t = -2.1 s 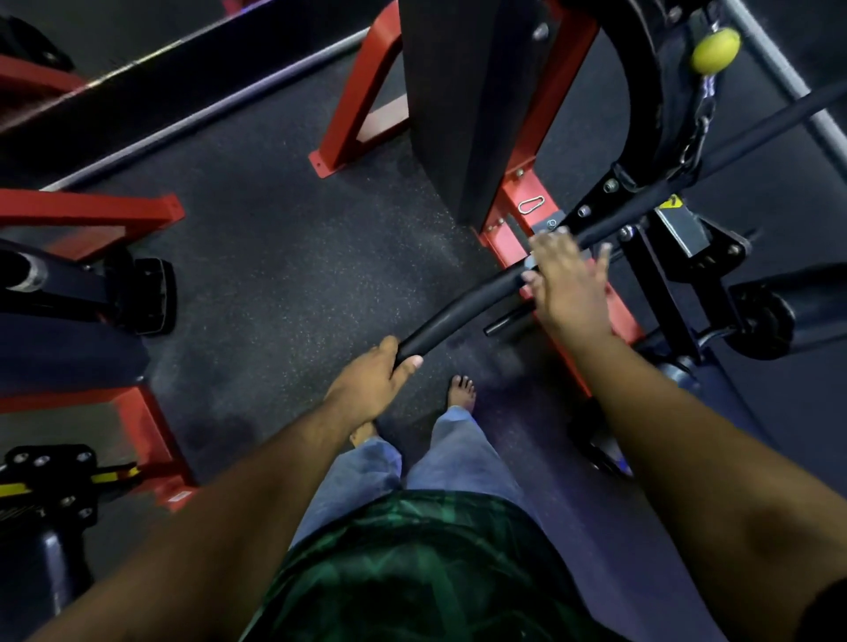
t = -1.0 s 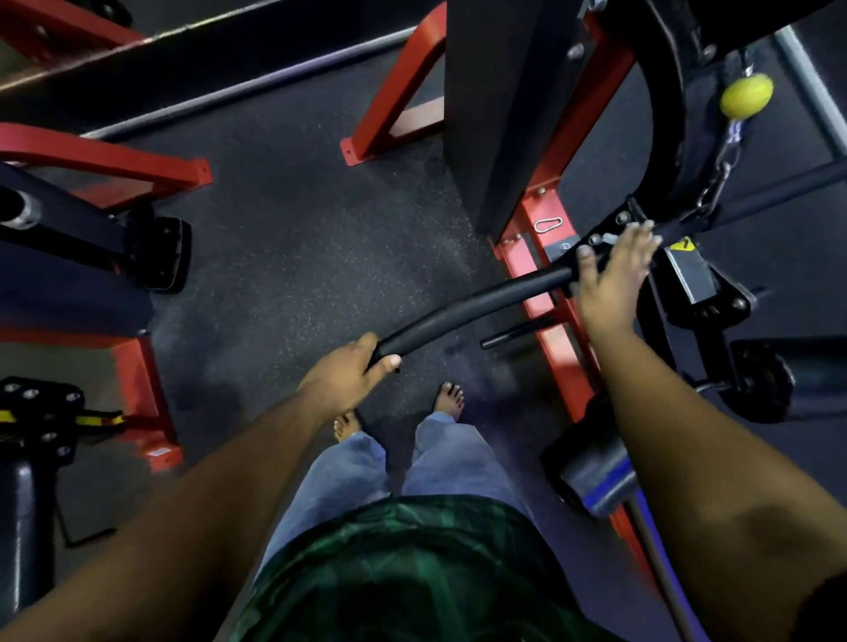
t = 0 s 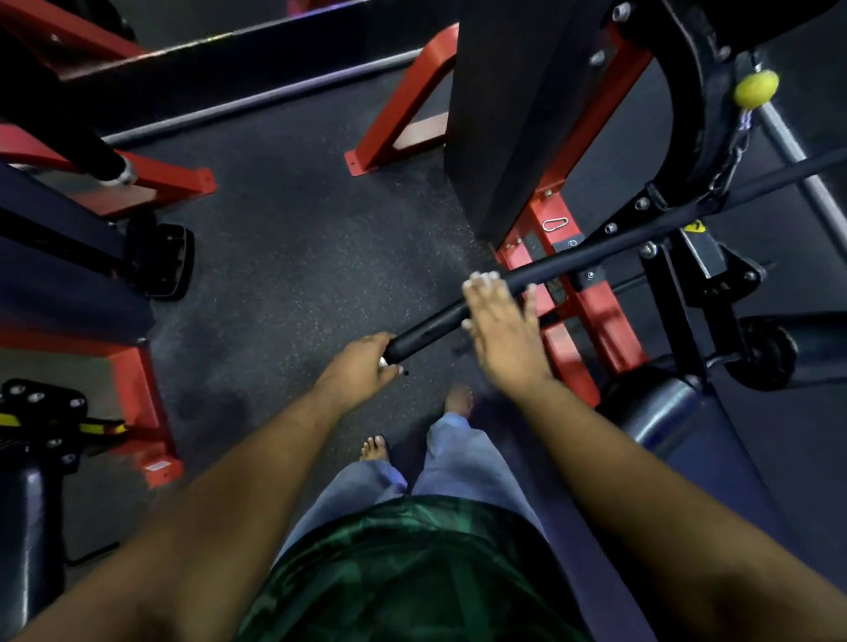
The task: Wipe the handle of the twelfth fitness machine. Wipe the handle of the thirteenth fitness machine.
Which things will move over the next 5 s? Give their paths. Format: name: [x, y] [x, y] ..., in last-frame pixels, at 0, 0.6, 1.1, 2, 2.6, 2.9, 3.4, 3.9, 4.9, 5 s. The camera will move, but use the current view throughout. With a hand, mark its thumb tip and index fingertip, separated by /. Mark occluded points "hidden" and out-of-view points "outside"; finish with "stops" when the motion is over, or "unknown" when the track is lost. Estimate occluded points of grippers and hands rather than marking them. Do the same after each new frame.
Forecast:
white wet wipe: [484, 278] [471, 302] [434, 363] [411, 352] [419, 539] outside outside outside outside outside
left hand: [398, 369]/[394, 342] [393, 386]/[395, 349] [393, 399]/[398, 363] [384, 377]/[395, 356] [375, 477]/[381, 417] outside/[493, 608] outside outside outside outside
right hand: [468, 323]/[467, 286] [480, 342]/[462, 301] [451, 382]/[447, 350] [409, 391]/[409, 344] [427, 558]/[423, 528] outside outside outside outside outside

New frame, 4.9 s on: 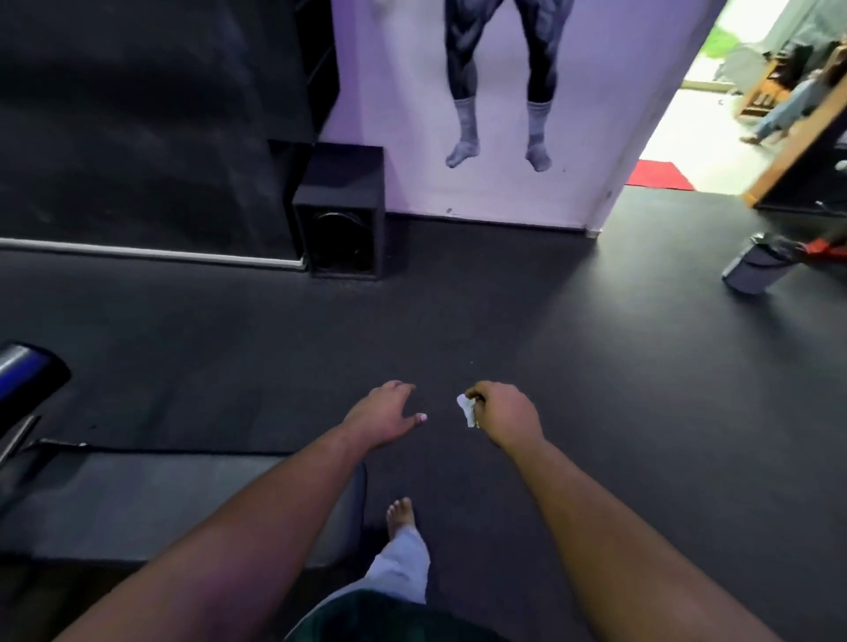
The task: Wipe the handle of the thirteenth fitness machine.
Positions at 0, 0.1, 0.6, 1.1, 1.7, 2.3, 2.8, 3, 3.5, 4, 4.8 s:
white wet wipe: [467, 409] [456, 372] [406, 270] [331, 226] [180, 211] [20, 208] outside outside outside outside outside
left hand: [423, 416]/[409, 385] [415, 384]/[400, 361] [371, 286]/[352, 283] [308, 254]/[283, 261] [165, 245]/[143, 263] [27, 237]/[7, 262] outside outside outside outside outside
right hand: [482, 405]/[466, 397] [467, 370]/[454, 369] [417, 263]/[405, 268] [330, 220]/[329, 228] [183, 203]/[174, 212] [21, 200]/[15, 208] outside outside outside outside outside

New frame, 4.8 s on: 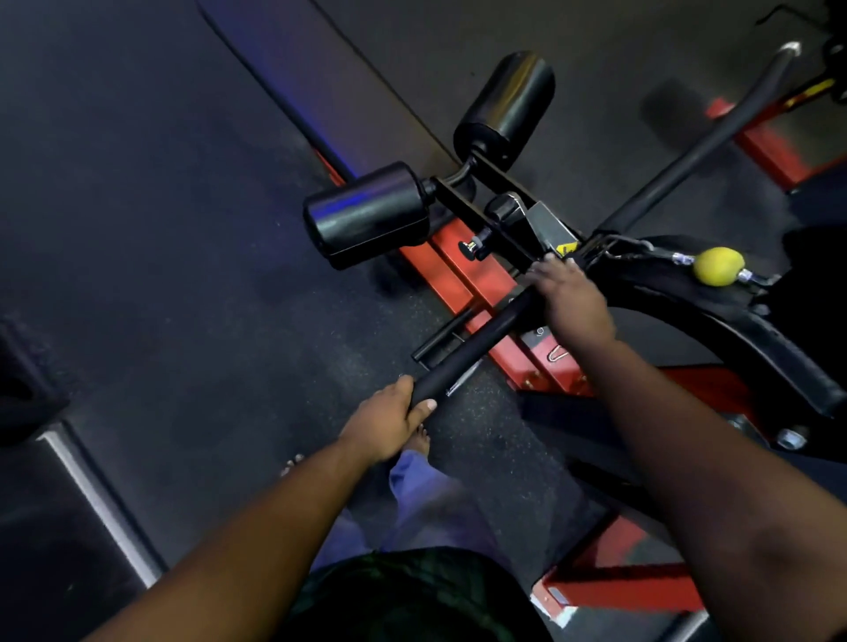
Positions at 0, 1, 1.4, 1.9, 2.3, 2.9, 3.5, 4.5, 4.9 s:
white wet wipe: [545, 261] [545, 263] [550, 272] [487, 325] [496, 309] [462, 349] [520, 320] [468, 340] [443, 356]
left hand: [431, 401]/[411, 403] [433, 405]/[415, 404] [434, 406]/[416, 401] [434, 407]/[416, 404] [420, 416]/[398, 415] [418, 419]/[396, 419] [419, 417]/[400, 416] [420, 419]/[397, 420] [398, 440]/[376, 442]
right hand: [549, 296]/[530, 278] [555, 297]/[536, 263] [559, 309]/[542, 271] [494, 361]/[475, 335] [511, 339]/[483, 315] [470, 384]/[446, 357] [489, 347]/[515, 321] [488, 332]/[472, 337] [459, 352]/[446, 360]

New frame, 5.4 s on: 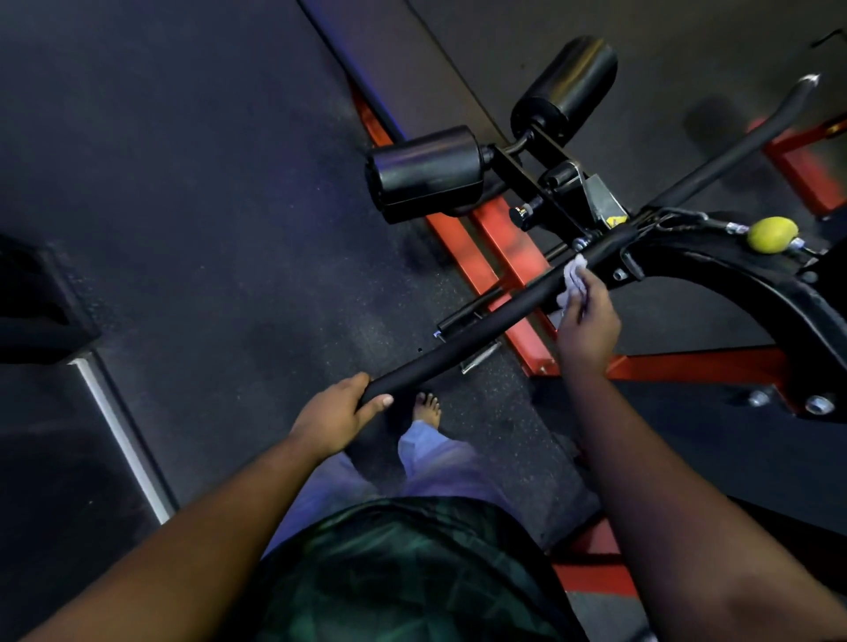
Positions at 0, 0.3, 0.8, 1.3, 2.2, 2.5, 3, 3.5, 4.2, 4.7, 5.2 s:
white wet wipe: [573, 279] [509, 298] [483, 315] [553, 280] [397, 370] [460, 342] [463, 343] [368, 391] [481, 360] [407, 361] [341, 422]
black lat pulldown bar: [641, 221] [636, 225] [633, 227] [632, 229] [623, 226] [609, 230] [617, 237] [630, 240] [618, 238] [611, 239] [607, 242]
left hand: [388, 396]/[367, 402] [383, 404]/[365, 402] [379, 409]/[361, 406] [380, 407]/[360, 406] [347, 432]/[357, 402] [342, 430]/[354, 394] [331, 436]/[344, 398] [331, 442]/[340, 396] [329, 434]/[340, 402] [326, 429]/[333, 377] [325, 426]/[332, 370]
right hand: [580, 296]/[584, 274] [510, 337]/[493, 305] [476, 348]/[472, 327] [517, 300]/[541, 282] [405, 415]/[385, 381] [457, 373]/[452, 333] [450, 369]/[453, 336] [369, 418]/[361, 392] [475, 355]/[478, 347] [467, 357]/[418, 346] [349, 417]/[341, 421]

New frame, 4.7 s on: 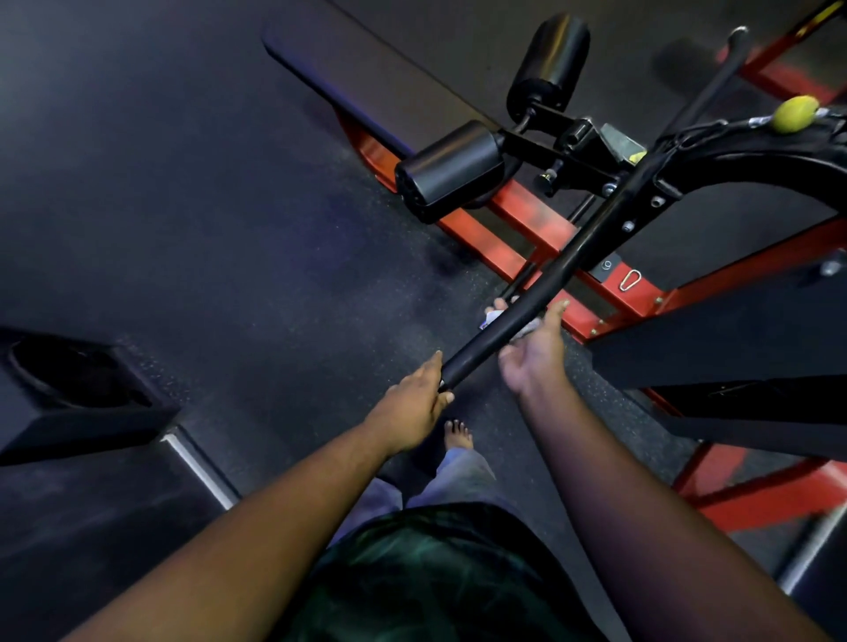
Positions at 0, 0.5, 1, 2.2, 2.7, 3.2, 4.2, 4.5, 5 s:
white wet wipe: [500, 318] [460, 384] [484, 400] [464, 374] [452, 378] [454, 377] [546, 279] [526, 301] [464, 364]
black lat pulldown bar: [660, 150] [660, 151] [666, 153] [674, 166] [684, 165] [694, 165] [706, 163] [699, 163] [684, 159]
left hand: [448, 394]/[437, 351] [448, 390]/[438, 343] [451, 395]/[441, 350] [449, 397]/[451, 369] [452, 399]/[450, 372] stops
right hand: [556, 294]/[504, 304] [463, 380]/[461, 382] [485, 395]/[476, 395] [490, 383]/[462, 364] [456, 400]/[446, 375] [468, 404]/[442, 390] [561, 295]/[547, 276] [551, 309]/[530, 285] [469, 380]/[451, 365]

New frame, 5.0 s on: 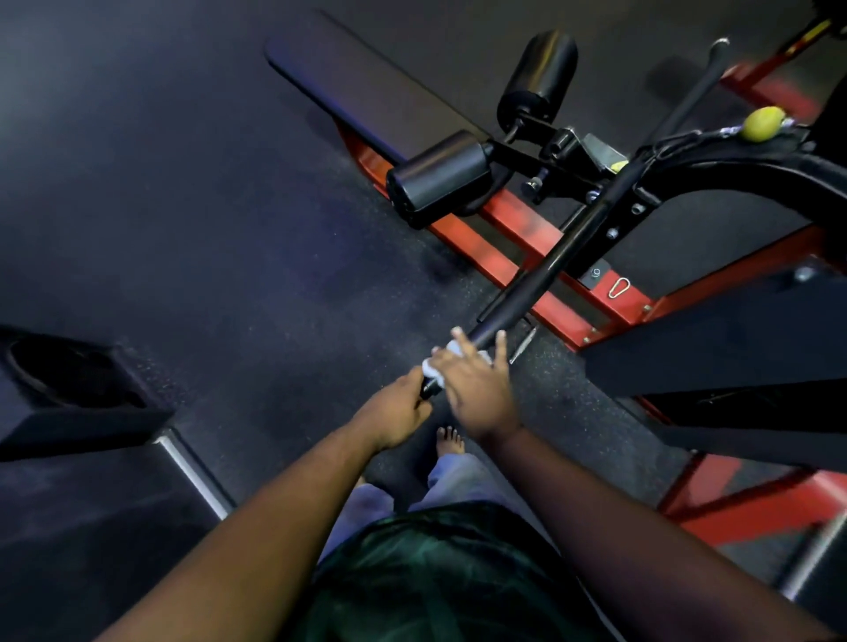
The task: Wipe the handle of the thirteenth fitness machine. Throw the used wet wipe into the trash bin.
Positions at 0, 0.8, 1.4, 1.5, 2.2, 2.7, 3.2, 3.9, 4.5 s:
white wet wipe: [443, 361] [427, 391] [259, 316] [226, 290] [34, 105] outside outside outside outside
black lat pulldown bar: [641, 160] [570, 177] [522, 176] [522, 176] hidden hidden hidden hidden hidden
left hand: [427, 403]/[429, 374] [399, 397]/[403, 343] [198, 335]/[192, 289] [168, 314]/[158, 274] outside outside outside outside outside
right hand: [447, 377]/[431, 362] [439, 392]/[437, 380] [268, 307]/[259, 316] [229, 279]/[228, 293] [32, 87]/[38, 101] outside outside outside outside

